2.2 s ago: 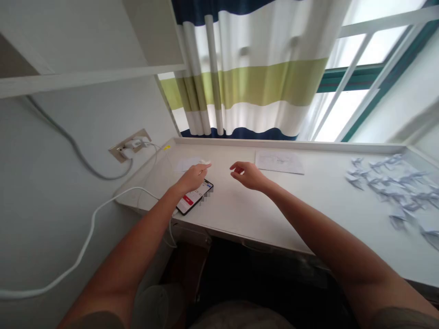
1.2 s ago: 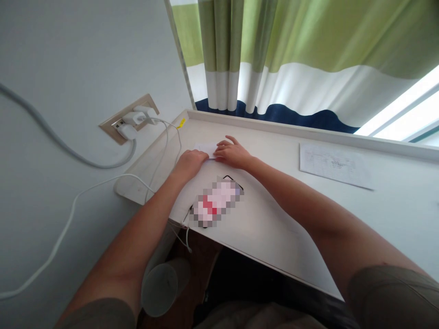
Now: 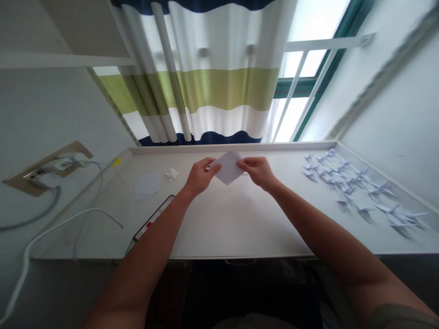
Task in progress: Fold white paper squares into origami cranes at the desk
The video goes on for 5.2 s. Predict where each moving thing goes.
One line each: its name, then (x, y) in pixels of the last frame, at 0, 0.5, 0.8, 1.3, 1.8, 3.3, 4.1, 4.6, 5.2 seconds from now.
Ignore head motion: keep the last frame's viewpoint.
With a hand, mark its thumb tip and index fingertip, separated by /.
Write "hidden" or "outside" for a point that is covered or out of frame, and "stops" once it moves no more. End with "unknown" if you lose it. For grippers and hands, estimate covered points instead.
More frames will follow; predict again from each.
white paper square: (228, 167) (249, 170) (249, 169) (262, 164) (250, 179) (255, 190) (256, 190) (257, 187) (253, 181)
left hand: (223, 165)/(221, 164) (245, 166)/(237, 171) (244, 166)/(237, 171) (242, 158)/(238, 161) (246, 179)/(239, 182) (254, 181)/(247, 186) (255, 180)/(249, 186) (256, 180)/(252, 187) (256, 174)/(248, 185)
right hand: (236, 163)/(235, 168) (257, 164)/(255, 170) (260, 161)/(259, 166) (267, 167)/(272, 168) (258, 179)/(258, 176) (253, 181)/(255, 185) (256, 175)/(255, 182) (259, 172)/(257, 179) (257, 173)/(259, 184)

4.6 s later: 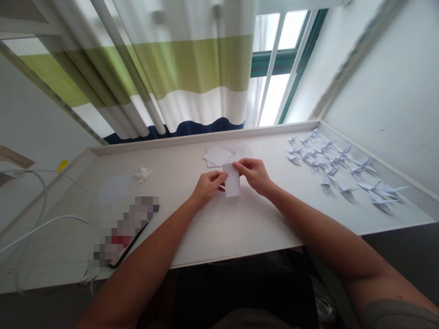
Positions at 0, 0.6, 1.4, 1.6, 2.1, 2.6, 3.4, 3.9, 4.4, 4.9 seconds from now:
white paper square: (232, 180) (228, 173) (231, 172) (229, 170) (229, 170) (229, 168) (225, 166) (230, 177) (232, 181) (226, 169)
right hand: (232, 162)/(234, 170) (231, 164)/(237, 176) (236, 160)/(235, 171) (232, 165)/(235, 176) (231, 165)/(235, 176) (229, 167)/(237, 178) (228, 175)/(239, 186) (231, 174)/(238, 186) (235, 168)/(239, 182) (227, 173)/(236, 176)

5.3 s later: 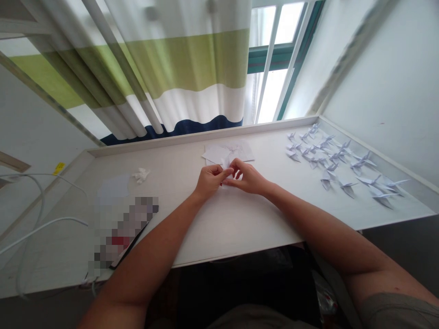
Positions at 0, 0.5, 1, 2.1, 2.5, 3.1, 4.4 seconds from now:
white paper square: (227, 167) (228, 166) (229, 169) (231, 171) (232, 175) (233, 175) (228, 166)
left hand: (237, 170)/(220, 181) (226, 162)/(221, 168) (221, 165)/(224, 161) (231, 167)/(227, 171) (233, 171)/(229, 176) (234, 170)/(230, 176) (229, 163)/(226, 172)
right hand: (222, 184)/(233, 174) (235, 167)/(237, 163) (237, 162)/(235, 162) (231, 166)/(237, 168) (233, 161)/(234, 167) (236, 157)/(237, 168) (229, 164)/(236, 175)

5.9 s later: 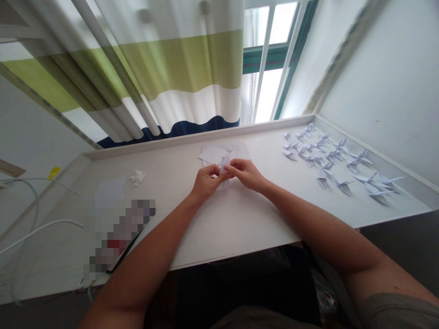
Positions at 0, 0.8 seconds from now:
left hand: (233, 173)/(220, 181) (223, 165)/(214, 164)
right hand: (225, 166)/(230, 174) (230, 162)/(228, 165)

